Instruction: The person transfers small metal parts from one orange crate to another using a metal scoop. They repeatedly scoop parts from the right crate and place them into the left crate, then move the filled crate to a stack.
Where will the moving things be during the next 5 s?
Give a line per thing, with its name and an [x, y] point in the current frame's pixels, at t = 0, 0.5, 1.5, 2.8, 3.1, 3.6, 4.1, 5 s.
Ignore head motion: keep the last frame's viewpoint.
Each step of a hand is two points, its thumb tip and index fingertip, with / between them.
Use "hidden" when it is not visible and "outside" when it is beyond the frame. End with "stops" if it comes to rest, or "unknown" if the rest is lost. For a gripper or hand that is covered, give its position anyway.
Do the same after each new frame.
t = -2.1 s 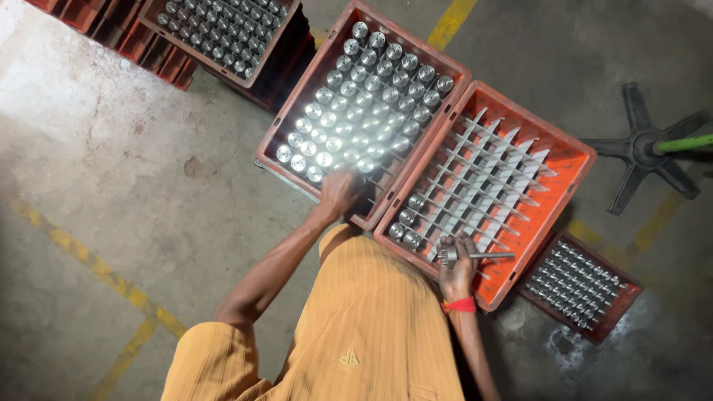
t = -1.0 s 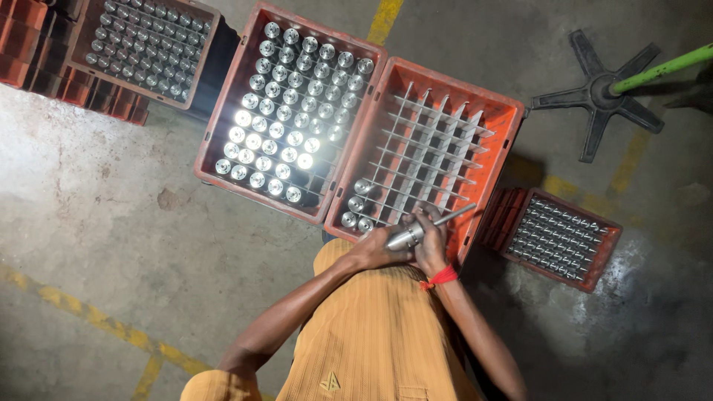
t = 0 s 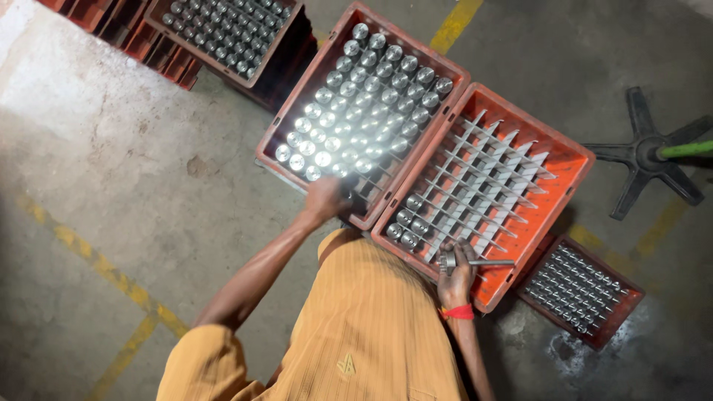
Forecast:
metal gear-headed shaft tool: [466, 262] [471, 251] [488, 270] [467, 247] [473, 253] [484, 273] [471, 260] [475, 266]
shiny metal cylinder: [332, 187] [414, 210] [418, 250] hidden hidden [426, 250] stops
shiny metal cylinder: [323, 159] [323, 159] [323, 159] [425, 250] [434, 262] [436, 237] stops
shiny metal cylinder: [313, 173] [313, 173] [313, 173] [313, 173] [313, 173] [313, 173] [317, 173] [436, 266]
left hand: [350, 202]/[345, 193] [423, 226]/[419, 207] [407, 267]/[417, 248] [425, 264]/[427, 245] [438, 284]/[432, 263] [403, 263]/[408, 225] [340, 186]/[332, 174] [439, 286]/[439, 273]
right hand: [458, 247]/[459, 241] [458, 235]/[461, 228] [482, 252]/[483, 248] [453, 230]/[455, 223] [457, 240]/[457, 236] [478, 257]/[480, 252] [462, 245]/[464, 242] [460, 245]/[460, 240]

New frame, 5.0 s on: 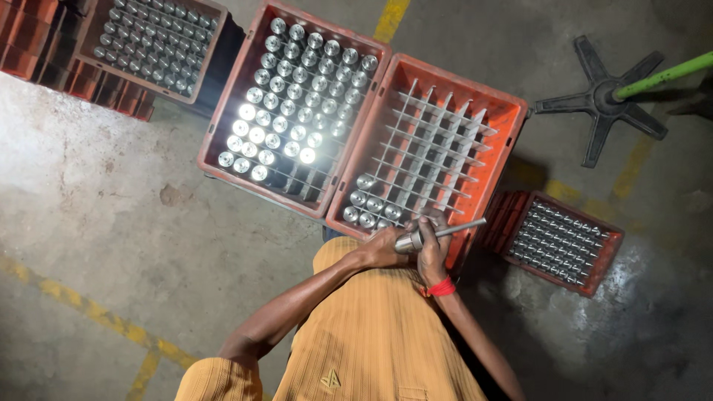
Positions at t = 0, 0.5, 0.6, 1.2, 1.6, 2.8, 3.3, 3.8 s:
metal gear-headed shaft tool: [439, 234] [463, 237] [459, 240] [447, 238] [436, 221] [467, 249] [451, 241] [440, 216]
shiny metal cylinder: [308, 155] [308, 155] [308, 155] [308, 155] [371, 191] [410, 218] stops
shiny metal cylinder: [292, 148] [292, 148] [292, 148] [292, 148] [292, 148] [292, 148] [292, 148] [392, 222]
left hand: [410, 261]/[409, 249] [402, 259]/[409, 235] [394, 259]/[398, 238] [317, 165]/[311, 143] [381, 202]/[374, 175] [358, 205]/[363, 191] [300, 156]/[286, 140] [389, 227]/[391, 205]
right hand: [421, 217]/[421, 212] [453, 225]/[455, 217] [450, 228]/[451, 222] [436, 223]/[437, 218] [423, 206]/[425, 201] [457, 234]/[460, 227] [441, 226]/[442, 221] [428, 202]/[431, 195]

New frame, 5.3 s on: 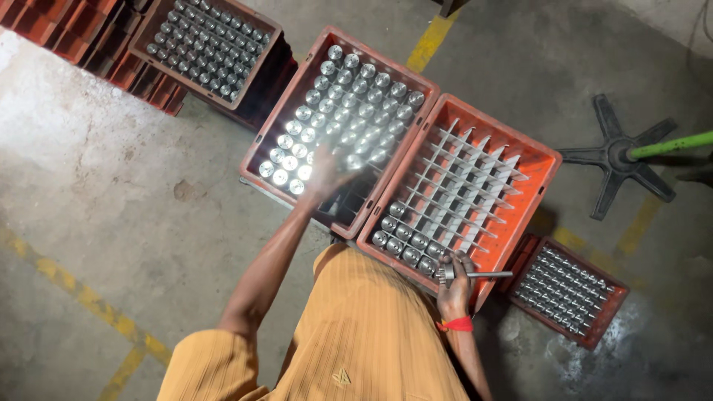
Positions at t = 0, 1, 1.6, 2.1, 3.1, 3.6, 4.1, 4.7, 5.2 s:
metal gear-headed shaft tool: [465, 274] [469, 268] [486, 293] [466, 282] [492, 280] [496, 300] [471, 282] [468, 255] [507, 281]
shiny metal cylinder: hidden [436, 276] [451, 260] stops
shiny metal cylinder: [338, 155] [338, 155] [338, 155] [314, 157] [437, 276] [461, 286] stops
shiny metal cylinder: [374, 157] [374, 157] [374, 157] [374, 157] [374, 157] [374, 157] [398, 204] [426, 259] [447, 267]
left hand: [356, 168]/[351, 149] [437, 298]/[435, 276] [375, 205]/[382, 195] [342, 160]/[330, 138] [434, 292]/[437, 265] [385, 214]/[392, 200] [384, 161]/[381, 136] [426, 273]/[429, 257] [443, 284]/[450, 256]
right hand: [455, 258]/[457, 253] [454, 255]/[455, 248] [478, 275]/[481, 271] [458, 265]/[459, 260] [484, 262]/[486, 255] [490, 280]/[492, 274] [465, 266]/[466, 260] [456, 240]/[456, 235] [498, 262]/[502, 256]

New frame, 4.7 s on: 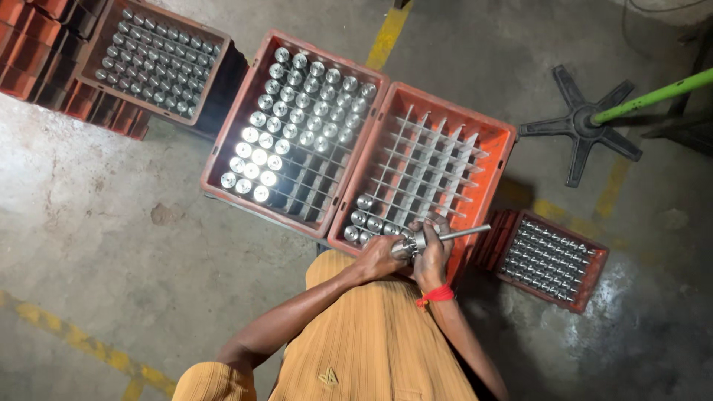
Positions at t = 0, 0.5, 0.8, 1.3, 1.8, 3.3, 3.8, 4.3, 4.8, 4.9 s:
metal gear-headed shaft tool: [441, 237] [484, 257] [484, 265] [451, 257] [433, 244] [435, 244] [426, 231] [427, 234] [460, 244] [456, 248]
shiny metal cylinder: [402, 247] [424, 252] [444, 252] stops
shiny metal cylinder: [322, 145] [322, 145] [322, 145] [312, 144] [349, 180] [380, 208] stops
shiny metal cylinder: [306, 138] [306, 138] [306, 138] hidden hidden [294, 138] [357, 191] [399, 247] [396, 216] [397, 215]
left hand: [404, 261]/[405, 244] [423, 269]/[427, 241] [417, 265]/[434, 248] [330, 145]/[328, 128] [371, 179]/[375, 180] [319, 148]/[310, 120] [371, 203]/[364, 196] [404, 266]/[404, 245] [374, 233]/[392, 210] [371, 216]/[382, 199]
right hand: [428, 224]/[428, 219] [474, 240]/[476, 234] [475, 249]/[477, 244] [441, 240]/[442, 234] [420, 231]/[420, 224] [427, 229]/[427, 224] [413, 218]/[414, 211] [410, 223]/[411, 216] [451, 228]/[451, 223] [449, 231]/[449, 226]

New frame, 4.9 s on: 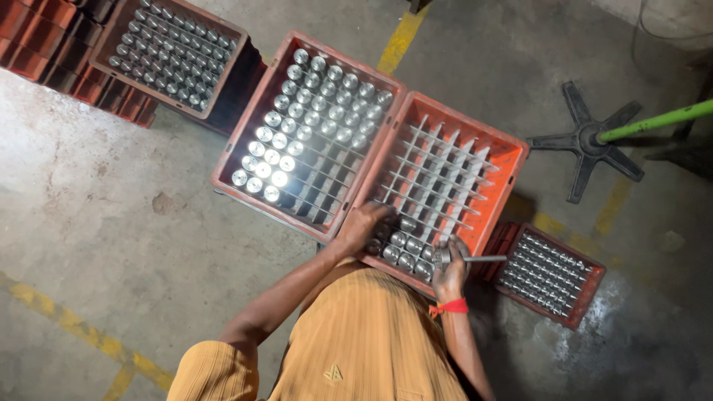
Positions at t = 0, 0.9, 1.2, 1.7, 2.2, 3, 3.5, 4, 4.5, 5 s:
metal gear-headed shaft tool: [459, 258] [437, 250] [434, 239] [462, 256] [471, 273] [438, 253] [438, 250] [487, 264] [461, 274] [439, 256]
shiny metal cylinder: [359, 141] [375, 197] [397, 249] [410, 256] [423, 231] stops
shiny metal cylinder: [343, 135] [343, 135] [343, 135] [343, 135] [343, 135] [368, 190] [407, 259] [431, 238] [441, 239] [441, 239]
shiny metal cylinder: [328, 127] [328, 127] [328, 127] [328, 127] [328, 127] [328, 127] [328, 127] [328, 127] [345, 154] [360, 178]
left hand: [377, 221]/[390, 206] [390, 210]/[383, 201] [396, 265]/[398, 242] [412, 274]/[405, 242] [368, 182]/[369, 177] [384, 199]/[370, 204] [413, 277]/[415, 253] [411, 255]/[435, 236] [336, 133]/[330, 107] [380, 189]/[372, 182]
right hand: [453, 241]/[453, 236] [422, 235]/[424, 231] [421, 224]/[422, 218] [450, 240]/[453, 234] [464, 257]/[466, 252] [425, 239]/[425, 233] [421, 237]/[422, 232] [481, 247]/[483, 243] [454, 256]/[456, 251] [427, 243]/[427, 234]

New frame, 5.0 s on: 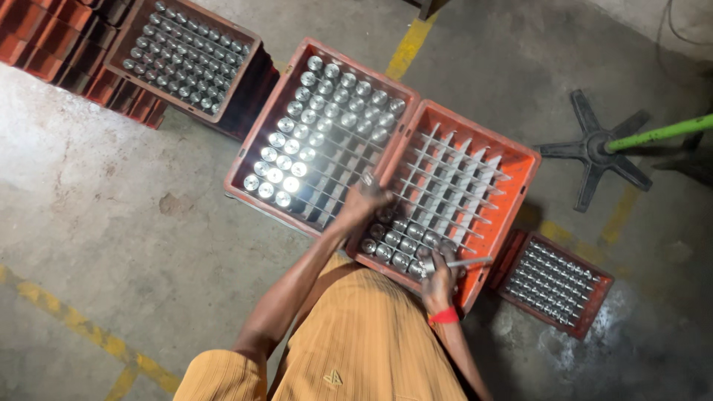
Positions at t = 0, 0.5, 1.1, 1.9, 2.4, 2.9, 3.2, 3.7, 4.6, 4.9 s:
metal gear-headed shaft tool: [448, 264] [444, 261] [510, 280] [466, 300] [448, 244] [457, 247] [474, 257] [457, 280] [440, 245] [439, 251]
shiny metal cylinder: [370, 185] [413, 270] [459, 254] [465, 255] stops
shiny metal cylinder: [379, 134] [379, 134] [379, 134] [377, 133] [401, 247] [403, 254] [395, 202] stops
shiny metal cylinder: [363, 126] [363, 126] [363, 126] [363, 126] [363, 126] [363, 126] [363, 126] [379, 176] [404, 253] [407, 265]
left hand: [391, 196]/[382, 189] [418, 290]/[419, 271] [431, 260]/[452, 244] [387, 145]/[379, 122] [404, 255]/[403, 240] [408, 269]/[402, 246] [380, 214]/[394, 196] [370, 134]/[364, 116] [404, 263]/[406, 246] [415, 288]/[413, 268]
right hand: [435, 251]/[436, 241] [426, 246]/[426, 241] [504, 262]/[506, 257] [459, 280]/[460, 273] [434, 229]/[436, 222] [443, 233]/[443, 223] [466, 240]/[468, 235] [450, 263]/[452, 258] [426, 232]/[429, 224] [422, 241]/[423, 233]

